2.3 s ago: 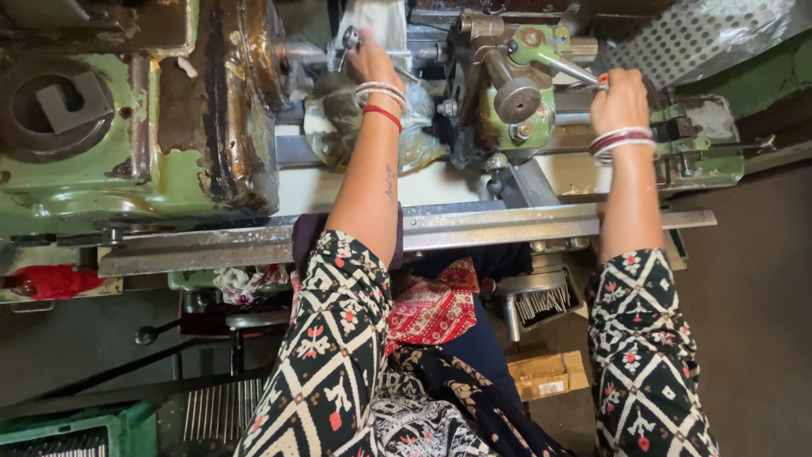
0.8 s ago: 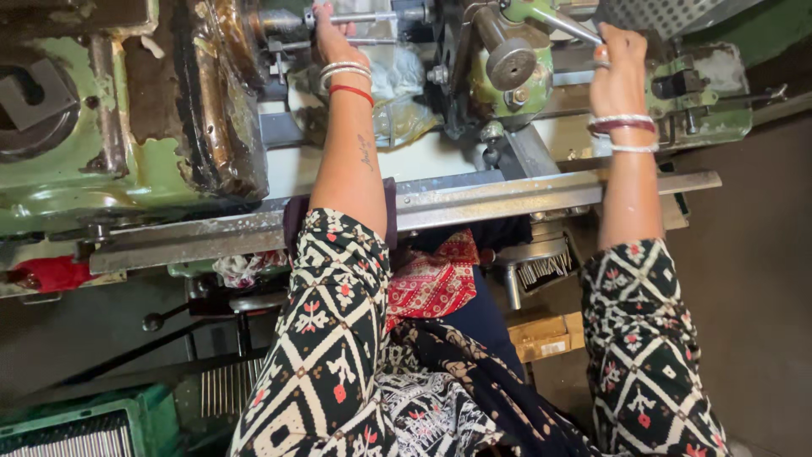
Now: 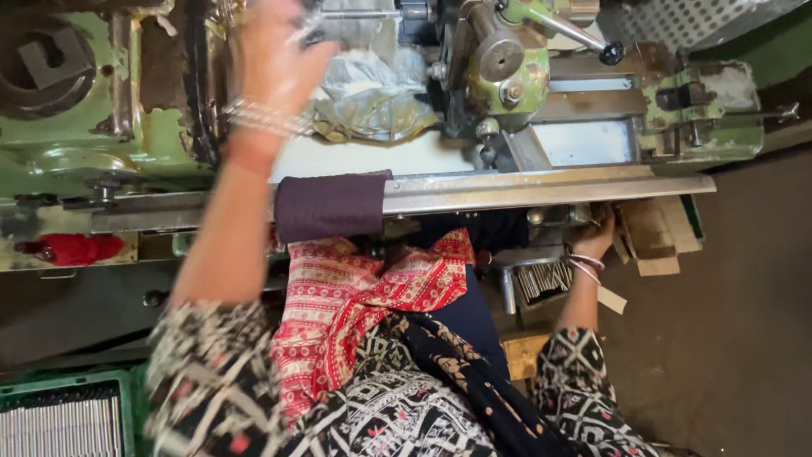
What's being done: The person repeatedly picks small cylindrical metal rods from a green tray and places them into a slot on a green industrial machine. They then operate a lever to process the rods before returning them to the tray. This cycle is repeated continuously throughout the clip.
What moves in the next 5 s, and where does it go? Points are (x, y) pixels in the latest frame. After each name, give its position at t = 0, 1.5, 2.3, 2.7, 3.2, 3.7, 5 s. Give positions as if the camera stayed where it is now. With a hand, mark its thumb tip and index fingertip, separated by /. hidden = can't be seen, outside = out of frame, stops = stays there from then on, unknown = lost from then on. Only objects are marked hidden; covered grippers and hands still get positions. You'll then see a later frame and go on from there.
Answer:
ring-shaped steel drive clamp: (308, 25) (168, 358) (240, 282) (236, 285) (233, 289) (230, 294) (188, 309)
small metal tightening key: hidden (193, 345) (258, 289) (264, 299) (272, 311) (280, 325) (207, 298)
left hand: (324, 53)/(294, 26) (184, 345)/(177, 345) (193, 373)/(190, 366) (147, 419)/(147, 406) outside outside (189, 317)/(185, 301)
right hand: (597, 204)/(599, 190) (187, 342)/(187, 342) (258, 284)/(259, 287) (254, 283)/(255, 290) (250, 287)/(253, 293) (245, 289)/(248, 296) (217, 288)/(223, 297)

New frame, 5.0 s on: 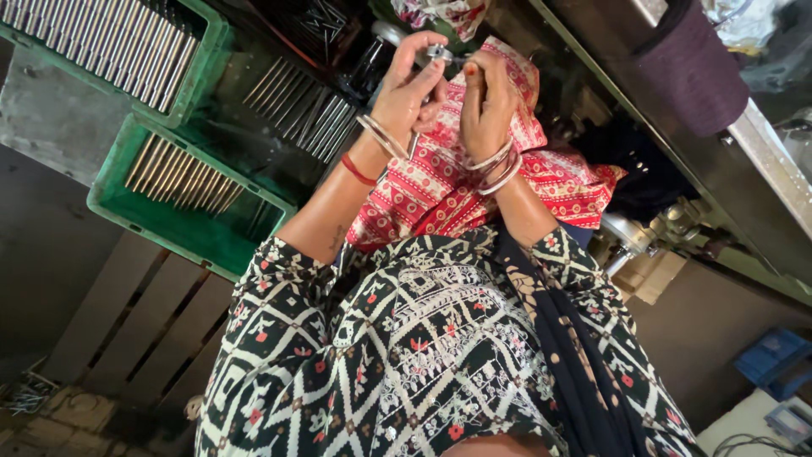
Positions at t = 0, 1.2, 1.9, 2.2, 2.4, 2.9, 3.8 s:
ring-shaped steel drive clamp: (438, 55) (331, 73) outside outside outside outside outside
slim steel rod: (416, 133) hidden hidden outside outside outside outside
small metal tightening key: (458, 60) hidden outside outside hidden hidden hidden
left hand: (441, 66)/(443, 44) (379, 44)/(333, 72) outside outside outside outside outside
right hand: (481, 60)/(470, 71) (528, 117)/(521, 134) outside outside outside outside outside

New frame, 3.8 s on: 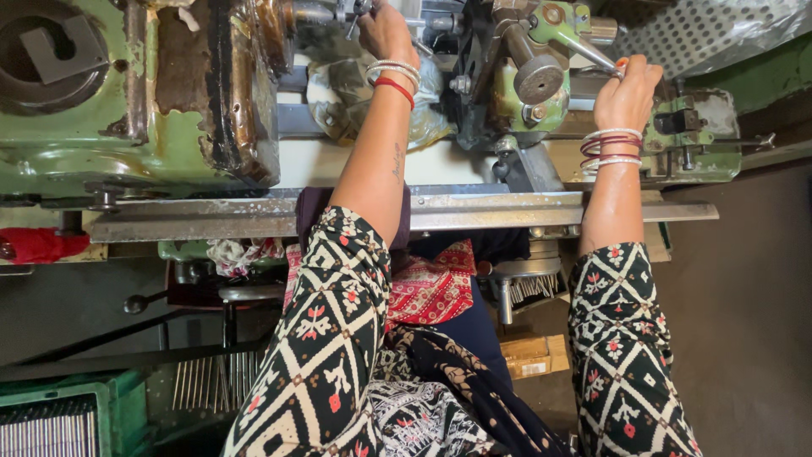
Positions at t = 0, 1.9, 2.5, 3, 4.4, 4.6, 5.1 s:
ring-shaped steel drive clamp: (363, 6) (336, 20) hidden hidden hidden hidden hidden
ring-shaped steel drive clamp: (343, 13) hidden hidden (54, 331) hidden (284, 270) (267, 276)
slim steel rod: (409, 22) (387, 48) hidden hidden (267, 380) (159, 404) (207, 380)
slim steel rod: (420, 47) (390, 23) hidden hidden hidden hidden hidden
small metal tightening key: hidden (665, 105) (526, 201) (419, 275) hidden hidden hidden
left hand: outside/(375, 3) outside/(352, 1) (414, 39)/(401, 29) (66, 315)/(55, 320) (242, 359)/(234, 352) (171, 408)/(148, 402) (210, 380)/(198, 365)
right hand: (617, 78)/(622, 61) (674, 96)/(679, 73) (596, 217)/(612, 201) (420, 283)/(416, 272) (272, 286)/(268, 298) (304, 276)/(311, 286) (288, 282)/(289, 287)

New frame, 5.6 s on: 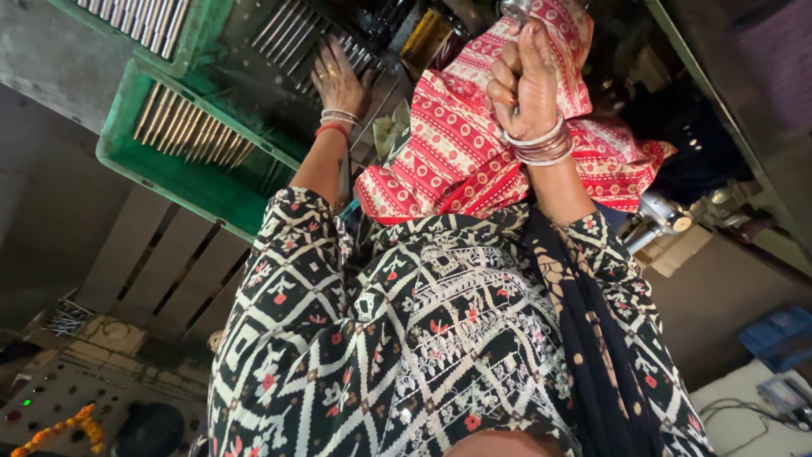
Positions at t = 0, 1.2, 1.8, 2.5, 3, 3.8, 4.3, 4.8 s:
ring-shaped steel drive clamp: (515, 6) (507, 11) (506, 13) (503, 12) (500, 15) (494, 19) (491, 22) (476, 16)
left hand: (378, 63)/(325, 20) (354, 81)/(334, 33) (352, 72)/(341, 42) (329, 23)/outside (238, 45)/(227, 20) (285, 164)/(279, 148) (284, 158)/(277, 152) (336, 29)/(348, 23)
right hand: (532, 32)/(521, 38) (525, 33)/(512, 39) (527, 33)/(512, 39) (524, 32)/(511, 37) (520, 34)/(513, 36) (519, 40)/(508, 44) (516, 41)/(509, 49) (503, 38)/(497, 48)

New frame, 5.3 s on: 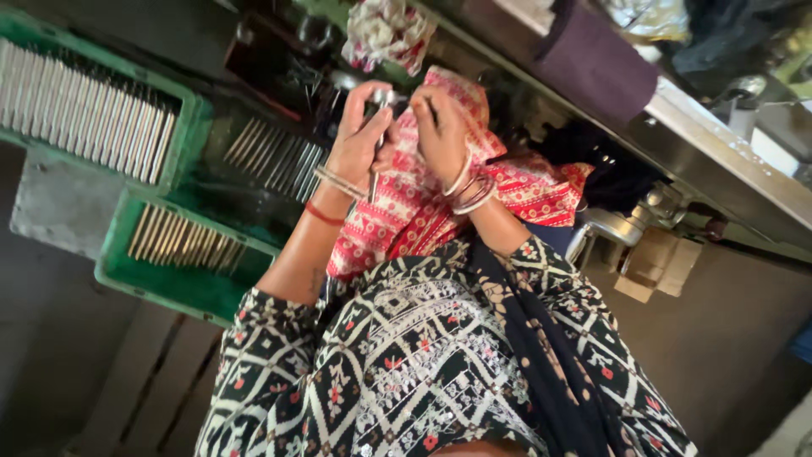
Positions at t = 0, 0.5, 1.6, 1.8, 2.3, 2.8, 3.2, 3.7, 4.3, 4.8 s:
ring-shaped steel drive clamp: hidden hidden outside outside outside hidden hidden hidden outside (352, 87)
ring-shaped steel drive clamp: (383, 98) (414, 129) hidden hidden outside outside outside outside outside hidden
slim steel rod: (376, 171) hidden hidden outside outside outside outside outside outside hidden
small metal tightening key: (401, 100) hidden hidden hidden hidden hidden outside (757, 150) (605, 183) (507, 156)
left hand: (386, 114)/(385, 95) (441, 130)/(421, 105) outside outside outside outside outside outside outside (360, 93)/(338, 76)
right hand: (427, 92)/(421, 105) (433, 118)/(435, 149) outside outside outside outside outside (698, 187)/(729, 180) (594, 188)/(595, 177) (376, 85)/(374, 94)

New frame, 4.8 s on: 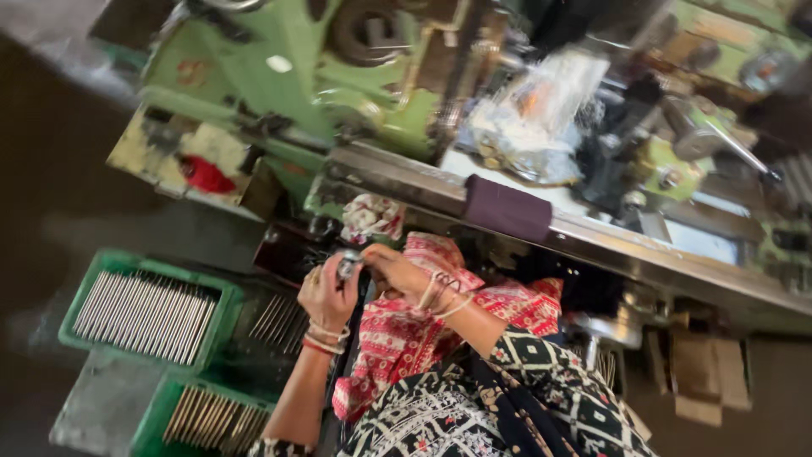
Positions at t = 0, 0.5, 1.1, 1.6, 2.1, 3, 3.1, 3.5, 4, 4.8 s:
ring-shaped steel drive clamp: (349, 260) (360, 286) (365, 255) (426, 243) (428, 237) (413, 242) (404, 244) (391, 254) (399, 254) (341, 257)
slim steel rod: hidden hidden hidden hidden hidden (242, 337) (326, 286) (385, 315) hidden hidden
small metal tightening key: (481, 288) (375, 280) hidden hidden hidden hidden hidden hidden hidden hidden
left hand: (355, 263)/(337, 255) (370, 279)/(354, 266) (378, 253)/(362, 248) (283, 321)/(281, 307) (232, 357)/(227, 353) (250, 324)/(247, 323) (329, 291)/(326, 281) (392, 266)/(387, 249) (420, 252)/(405, 247) (365, 243)/(346, 258)
right hand: (367, 255)/(366, 262) (371, 266)/(374, 281) (392, 249)/(389, 245) (435, 253)/(435, 255) (438, 245)/(438, 242) (433, 256)/(439, 270) (427, 257)/(436, 274) (413, 257)/(412, 264) (417, 255)/(411, 250) (500, 286)/(497, 291)

